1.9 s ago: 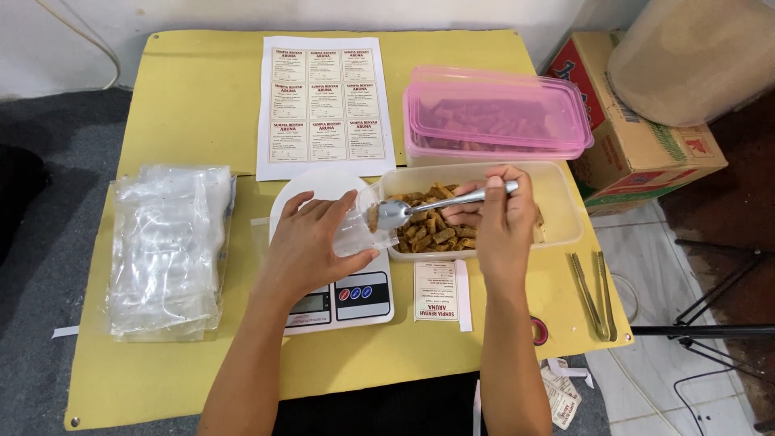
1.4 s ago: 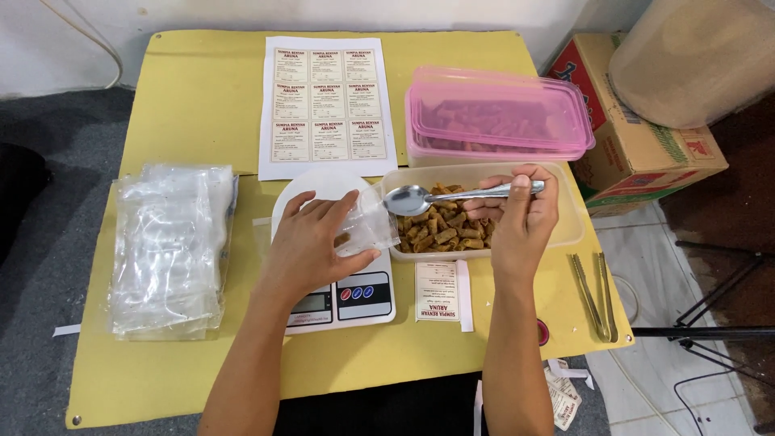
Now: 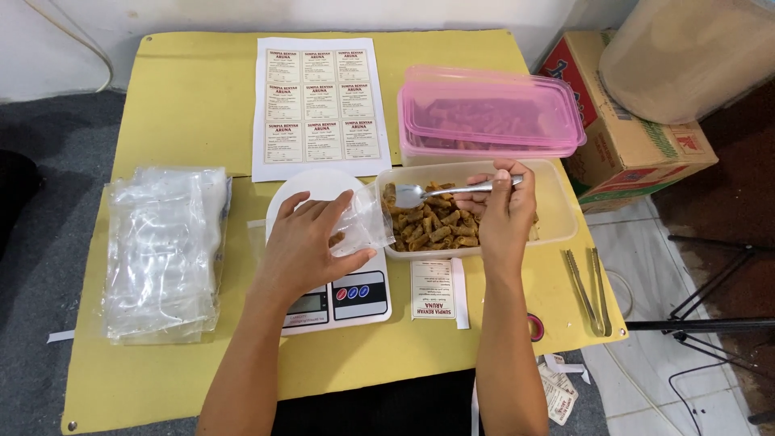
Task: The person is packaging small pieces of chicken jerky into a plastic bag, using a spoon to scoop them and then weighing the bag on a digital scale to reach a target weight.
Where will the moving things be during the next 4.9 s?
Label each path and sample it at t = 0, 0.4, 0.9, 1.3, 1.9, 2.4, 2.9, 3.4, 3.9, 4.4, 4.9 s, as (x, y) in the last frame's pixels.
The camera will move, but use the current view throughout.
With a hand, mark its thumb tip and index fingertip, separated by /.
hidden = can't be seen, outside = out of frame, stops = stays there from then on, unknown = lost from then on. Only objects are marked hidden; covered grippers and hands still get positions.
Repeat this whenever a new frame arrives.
metal spoon: (452, 190) (472, 191) (422, 206) (418, 213) (414, 206) (466, 189) (461, 200) (457, 205) (472, 199) (435, 208) (428, 212)
right hand: (511, 176)/(500, 165) (537, 176)/(528, 164) (478, 184)/(468, 172) (477, 187)/(467, 175) (469, 185)/(453, 181) (540, 182)/(533, 171) (512, 184)/(505, 171) (514, 181)/(506, 171) (541, 181)/(534, 171) (494, 187)/(490, 176) (485, 196)/(475, 185)

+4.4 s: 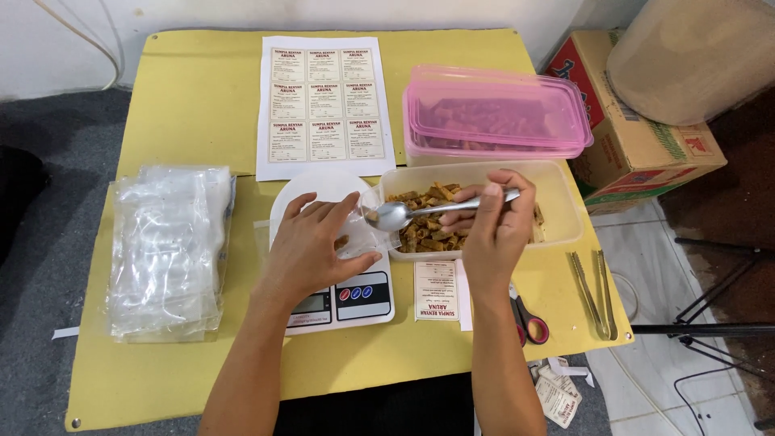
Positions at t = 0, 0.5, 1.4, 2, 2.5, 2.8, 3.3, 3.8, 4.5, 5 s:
metal spoon: (440, 208) (433, 213) (435, 202) (461, 195) (441, 203) (450, 202) (477, 195) (446, 206) (402, 215) (480, 192)
right hand: (500, 188)/(496, 177) (491, 197)/(481, 186) (509, 191)/(494, 185) (510, 180)/(501, 172) (491, 182)/(483, 172) (508, 181)/(499, 171) (543, 179)/(537, 170) (510, 181)/(503, 172) (453, 193)/(444, 186) (549, 184)/(549, 171)

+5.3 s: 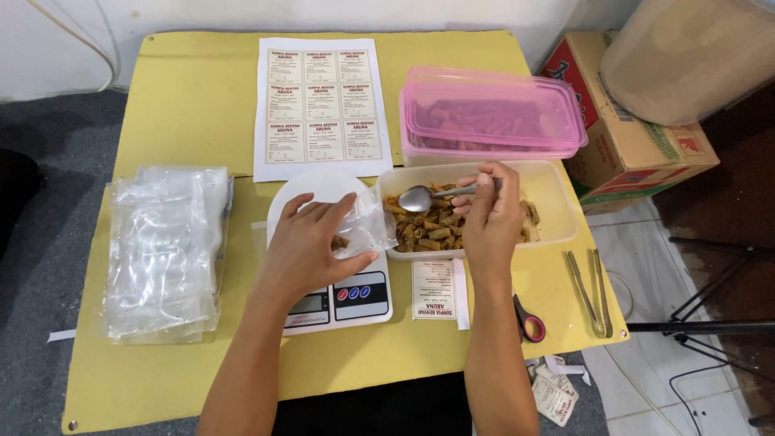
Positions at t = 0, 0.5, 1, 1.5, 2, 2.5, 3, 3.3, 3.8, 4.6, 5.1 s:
metal spoon: (448, 193) (440, 196) (445, 201) (454, 199) (471, 199) (433, 208) (426, 209) (427, 205) (447, 203) (450, 200) (461, 199)
right hand: (492, 177)/(483, 170) (480, 178)/(468, 171) (498, 181)/(489, 172) (515, 183)/(508, 175) (540, 185)/(535, 177) (496, 186)/(490, 176) (489, 195)/(481, 182) (492, 196)/(485, 183) (492, 183)/(487, 172) (508, 181)/(500, 171) (525, 182)/(519, 170)

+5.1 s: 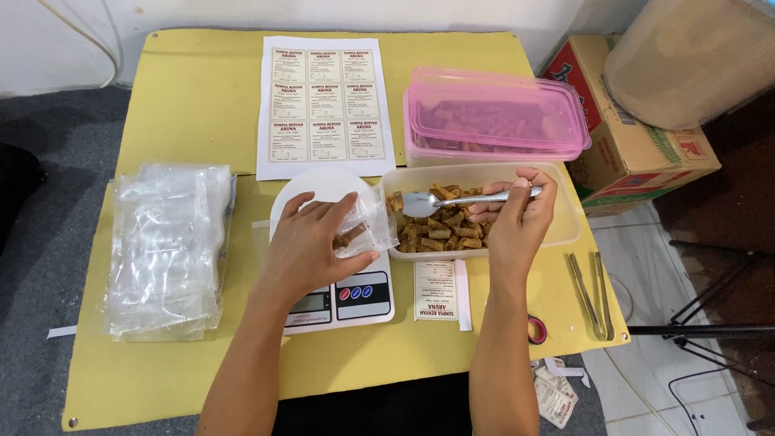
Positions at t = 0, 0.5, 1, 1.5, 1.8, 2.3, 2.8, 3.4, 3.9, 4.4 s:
metal spoon: (465, 200) (477, 200) (425, 214) (421, 213) (425, 207) (439, 208) (433, 208) (428, 212) stops
right hand: (530, 183)/(524, 172) (549, 185)/(543, 174) (484, 181)/(484, 167) (482, 184)/(480, 160) (481, 189)/(484, 160) (502, 194)/(501, 170) (493, 195)/(490, 175) (487, 203)/(483, 184) (479, 202)/(470, 189) (490, 205)/(481, 192)

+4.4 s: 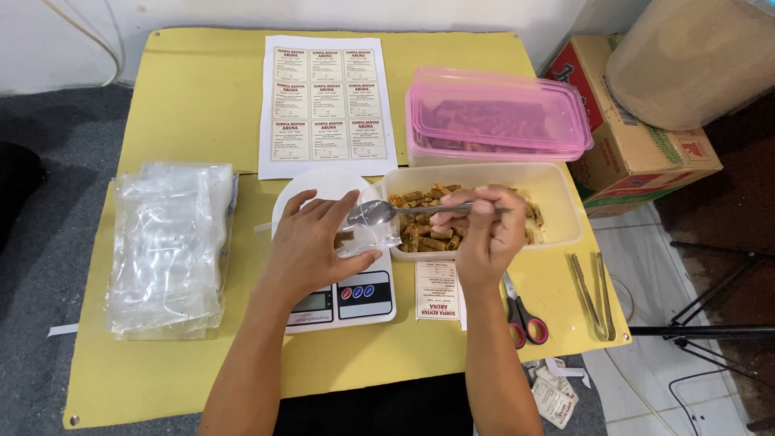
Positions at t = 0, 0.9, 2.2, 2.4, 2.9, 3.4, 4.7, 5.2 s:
metal spoon: (425, 210) (483, 193) (456, 198) (467, 195) (471, 204) (424, 206) (486, 187) (479, 188)
right hand: (493, 205)/(484, 192) (536, 187)/(531, 172) (511, 185)/(507, 175) (529, 186)/(525, 175) (541, 187)/(536, 178) (483, 194)/(477, 184) (541, 181)/(536, 171) (522, 179)/(513, 173)

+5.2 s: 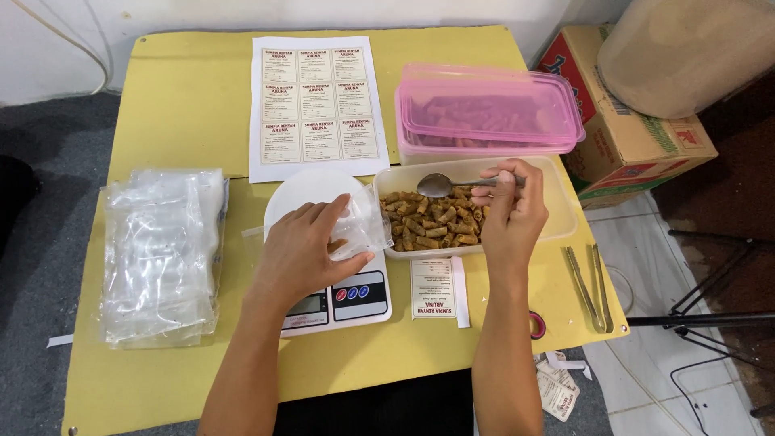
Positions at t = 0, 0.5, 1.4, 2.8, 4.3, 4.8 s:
metal spoon: (469, 183) (460, 183) (445, 202) (419, 213) stops
right hand: (512, 172)/(502, 166) (509, 173)/(496, 166) (498, 178)/(490, 168) (472, 180)/(468, 161) (482, 173)/(472, 159) (468, 174)/(461, 157)

